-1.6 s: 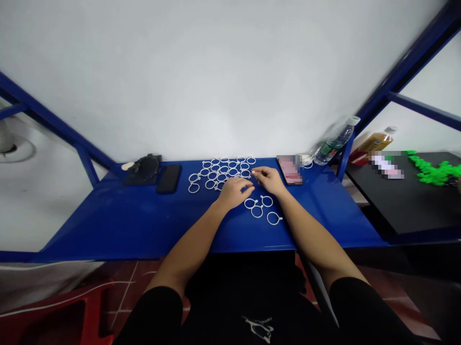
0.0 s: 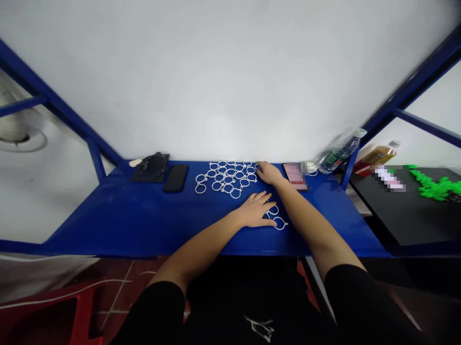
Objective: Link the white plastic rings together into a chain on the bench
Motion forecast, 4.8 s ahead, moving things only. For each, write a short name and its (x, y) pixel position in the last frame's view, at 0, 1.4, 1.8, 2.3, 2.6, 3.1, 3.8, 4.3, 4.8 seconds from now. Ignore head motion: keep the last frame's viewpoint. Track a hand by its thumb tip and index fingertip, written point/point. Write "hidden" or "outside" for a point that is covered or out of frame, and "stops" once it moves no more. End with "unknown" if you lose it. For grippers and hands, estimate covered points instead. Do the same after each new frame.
white plastic ring: (258, 166) (258, 187) (258, 186) (266, 204) stops
white plastic ring: hidden hidden hidden hidden (256, 180) (258, 180) (256, 180) (263, 187) (270, 194)
left hand: (277, 226)/(277, 204) (256, 187)/(255, 192) (257, 189)/(255, 193) (257, 191)/(256, 191) (261, 189)/(259, 190) (259, 182)/(259, 184) (255, 181)/(256, 181) (252, 184)/(253, 181) (239, 176)/(238, 171)
right hand: (259, 171)/(256, 162) (261, 187)/(258, 190) (260, 188)/(257, 191) (263, 186)/(262, 188) (260, 184)/(253, 179) (261, 184)/(256, 182) (258, 182)/(256, 180) (262, 188)/(262, 190) (254, 176)/(247, 171)

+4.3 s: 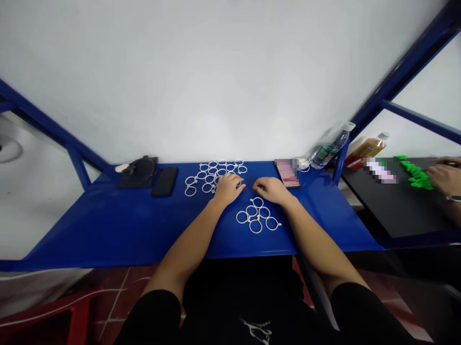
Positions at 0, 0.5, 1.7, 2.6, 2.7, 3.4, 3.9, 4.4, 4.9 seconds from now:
white plastic ring: (256, 186) (263, 193) hidden hidden hidden hidden hidden hidden hidden
white plastic ring: (242, 170) (241, 171) (249, 182) (259, 193) (259, 194) hidden hidden hidden hidden
white plastic ring: hidden hidden hidden (247, 171) (248, 172) (250, 181) (261, 193) hidden hidden
left hand: (244, 184)/(245, 180) (231, 176)/(229, 171) (247, 180)/(248, 183) (255, 199)/(254, 202) (256, 200)/(254, 203) (249, 183)/(248, 185) (225, 174)/(224, 171) (225, 178)/(226, 179) (227, 178)/(227, 177)
right hand: (254, 188)/(254, 189) (247, 175)/(239, 170) (248, 180)/(250, 181) (248, 170)/(242, 167) (250, 172)/(243, 169) (250, 184)/(248, 184) (258, 179)/(253, 178) (252, 189)/(250, 187) (252, 188)/(250, 186)

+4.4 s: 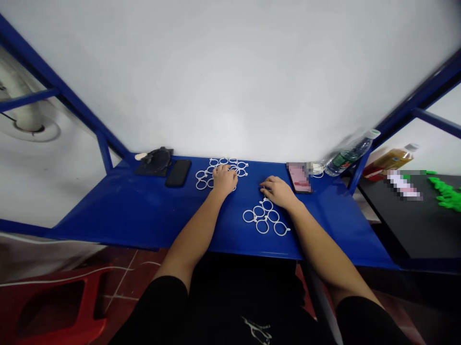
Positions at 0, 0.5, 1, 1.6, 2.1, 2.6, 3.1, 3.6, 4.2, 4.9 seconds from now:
white plastic ring: hidden (234, 172) (261, 180) (261, 184) hidden hidden hidden hidden hidden hidden
white plastic ring: hidden hidden hidden hidden (242, 174) (259, 179) (262, 183) (262, 190) (261, 189) hidden
white plastic ring: hidden hidden hidden hidden hidden hidden hidden (232, 186) (232, 186) (260, 189)
left hand: (235, 176)/(236, 177) (237, 176)/(237, 175) (262, 183)/(262, 185) (261, 184)/(260, 188) (241, 180)/(242, 175) (259, 183)/(258, 183) (263, 184)/(261, 183) (263, 183)/(261, 185) (232, 183)/(231, 179) (260, 184)/(262, 184)
right hand: (262, 190)/(259, 187) (262, 189)/(259, 186) (263, 185)/(258, 180) (264, 185)/(259, 184) (264, 194)/(259, 196) (266, 182)/(263, 179) (266, 183)/(262, 185) (263, 183)/(264, 185) (274, 178)/(270, 179) (264, 184)/(260, 184)

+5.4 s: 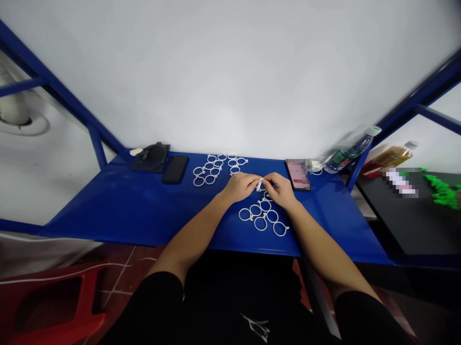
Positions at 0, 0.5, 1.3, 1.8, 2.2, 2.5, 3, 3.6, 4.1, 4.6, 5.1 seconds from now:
white plastic ring: hidden hidden (236, 176) (256, 180) (260, 184) (260, 181) (260, 184) (256, 188) hidden hidden hidden
white plastic ring: hidden hidden hidden hidden (236, 170) (236, 170) (236, 170) (235, 171) (253, 174) (259, 183) hidden
left hand: (259, 180)/(262, 180) (259, 181)/(259, 180) (234, 175)/(235, 173) (254, 176)/(253, 177) (264, 184)/(264, 182) (262, 180)/(263, 180) (261, 180)/(260, 182) (233, 174)/(239, 172) (254, 174)/(255, 172) (261, 180)/(262, 182) (241, 173)/(244, 163)
right hand: (264, 181)/(262, 183) (263, 181)/(260, 183) (264, 180)/(266, 186) (257, 187)/(259, 173) (261, 186)/(259, 175) (263, 182)/(262, 179) (263, 183)/(260, 183) (271, 177)/(268, 176) (262, 182)/(259, 176) (263, 184)/(261, 186) (266, 181)/(264, 181)

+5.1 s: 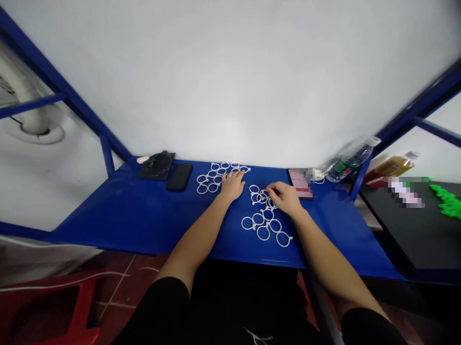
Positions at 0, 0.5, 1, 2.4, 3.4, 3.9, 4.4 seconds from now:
white plastic ring: (236, 172) (251, 180) (265, 190) (244, 198) stops
white plastic ring: (243, 169) (243, 169) (243, 169) (249, 174) (261, 191) (256, 189) hidden
white plastic ring: hidden hidden hidden (237, 165) (237, 165) (236, 165) (263, 180)
left hand: (244, 181)/(246, 171) (255, 179)/(256, 178) (265, 188)/(267, 188) (249, 176)/(252, 172) (262, 186)/(263, 188) (237, 169)/(241, 166) (265, 179)/(266, 177)
right hand: (269, 188)/(267, 189) (265, 189)/(262, 181) (267, 191)/(265, 192) (266, 189)/(264, 181) (266, 188)/(261, 187) (270, 187)/(265, 185) (271, 184)/(268, 176)

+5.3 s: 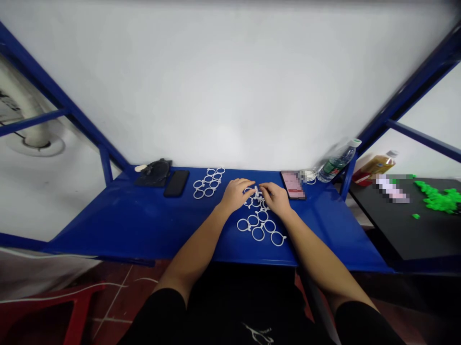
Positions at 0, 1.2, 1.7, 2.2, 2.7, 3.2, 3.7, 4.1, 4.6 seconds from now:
white plastic ring: (209, 193) (251, 188) (252, 192) (248, 192) hidden hidden hidden hidden hidden
white plastic ring: hidden hidden (215, 183) (215, 183) (241, 184) (253, 196) (252, 195) (249, 192) hidden
white plastic ring: hidden hidden hidden hidden (217, 177) (217, 177) (217, 177) (221, 182) (254, 195)
left hand: (255, 188)/(256, 184) (249, 190)/(251, 187) (252, 191)/(254, 191) (220, 185)/(220, 179) (243, 185)/(245, 181) (254, 192)/(253, 194) (243, 185)/(245, 185) (223, 184)/(226, 181) (254, 192)/(253, 190)
right hand: (262, 188)/(258, 187) (254, 194)/(250, 189) (255, 192)/(251, 192) (256, 192)/(252, 191) (254, 192)/(251, 186) (255, 195)/(252, 196) (257, 193)/(257, 199) (257, 193)/(259, 198) (256, 194)/(252, 191)

